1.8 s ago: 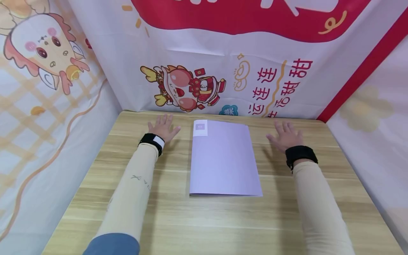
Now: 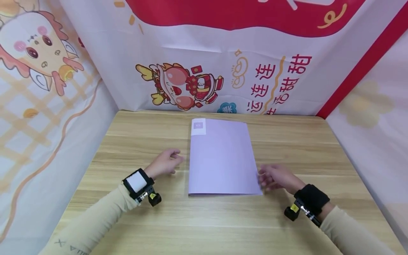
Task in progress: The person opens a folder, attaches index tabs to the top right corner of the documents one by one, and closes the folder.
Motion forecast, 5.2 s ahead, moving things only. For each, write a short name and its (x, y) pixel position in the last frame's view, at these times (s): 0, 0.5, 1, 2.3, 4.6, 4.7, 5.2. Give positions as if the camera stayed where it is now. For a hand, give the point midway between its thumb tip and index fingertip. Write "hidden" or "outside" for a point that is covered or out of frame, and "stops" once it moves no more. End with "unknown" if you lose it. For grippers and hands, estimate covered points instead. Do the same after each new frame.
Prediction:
left hand: (179, 154) (186, 167) (190, 169) (197, 171) (168, 160) (162, 155) (136, 144)
right hand: (256, 171) (255, 182) (255, 183) (268, 182) (164, 168) (163, 169) (153, 176)

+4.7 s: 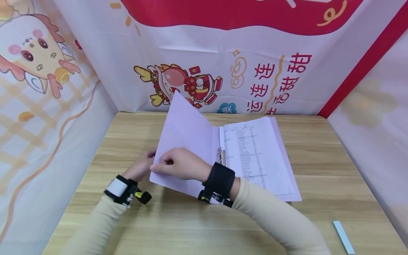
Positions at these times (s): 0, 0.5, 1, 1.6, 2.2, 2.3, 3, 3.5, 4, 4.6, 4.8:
lilac folder: (218, 156) (219, 158) (216, 158) (192, 155) (205, 156) (210, 155) (212, 157) (214, 160) stops
stack of printed documents: (256, 155) (255, 152) (249, 149) (184, 137) (200, 137) (209, 123) (246, 140) (250, 154) (248, 158) stops
left hand: (161, 156) (134, 145) (137, 142) (151, 153) (154, 158) (154, 158) unknown
right hand: (159, 171) (150, 178) (147, 186) (151, 188) (166, 156) (172, 151) (217, 144) (232, 157) stops

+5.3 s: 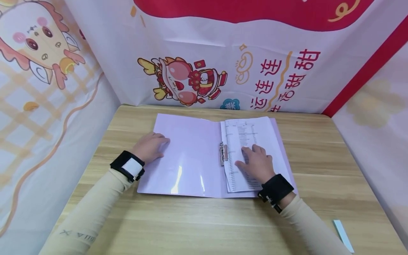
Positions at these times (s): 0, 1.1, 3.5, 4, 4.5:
light blue index tab pad: (344, 236) (344, 236) hidden (341, 228) (339, 218)
left hand: (164, 147) (221, 158) (231, 187) stops
right hand: (237, 155) (245, 160) unknown

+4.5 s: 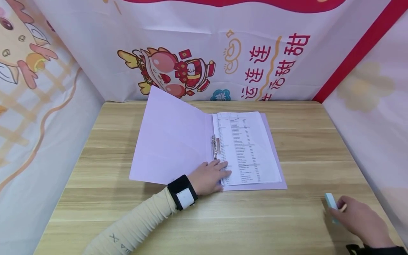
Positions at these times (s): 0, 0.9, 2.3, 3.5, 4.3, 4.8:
light blue index tab pad: (332, 206) (297, 177) (238, 175) (238, 169) stops
left hand: (225, 180) (234, 174) (233, 172) (227, 166) (228, 166) (231, 167)
right hand: (329, 214) (295, 185) (242, 178) (243, 172) stops

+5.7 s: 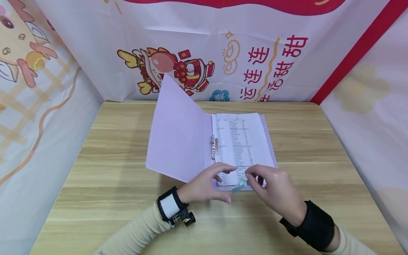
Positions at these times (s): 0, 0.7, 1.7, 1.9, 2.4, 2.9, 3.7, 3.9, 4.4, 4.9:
light blue index tab pad: (238, 187) (229, 178) (229, 182) (229, 182) (230, 182) (229, 182) (230, 181) (230, 180) (239, 188) (236, 202)
single light blue index tab: hidden (242, 176) (244, 178) (245, 178) (248, 179) (250, 178) (259, 174) (259, 174) (263, 171) (260, 172)
left hand: (232, 182) (228, 180) (227, 179) (227, 179) (227, 180) (227, 180) (227, 178) (227, 178) (233, 188) (231, 202)
right hand: (243, 176) (245, 177) (248, 177) (249, 177) (253, 176) (258, 175) (265, 172) (265, 172) (268, 168) (265, 170)

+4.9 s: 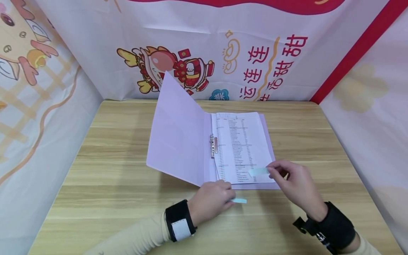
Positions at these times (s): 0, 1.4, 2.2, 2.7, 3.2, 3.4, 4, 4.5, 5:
light blue index tab pad: (236, 201) (232, 213) (230, 210) stops
single light blue index tab: (259, 171) (258, 173) (258, 174) (262, 168) (269, 147) (272, 136) (268, 116) (262, 115) (260, 118)
left hand: (231, 201) (226, 215) (225, 211) (238, 185) (258, 132) (254, 116) (247, 108) (251, 123) (247, 139)
right hand: (264, 169) (262, 171) (263, 171) (267, 165) (274, 144) (276, 134) (271, 113) (263, 114) (262, 117)

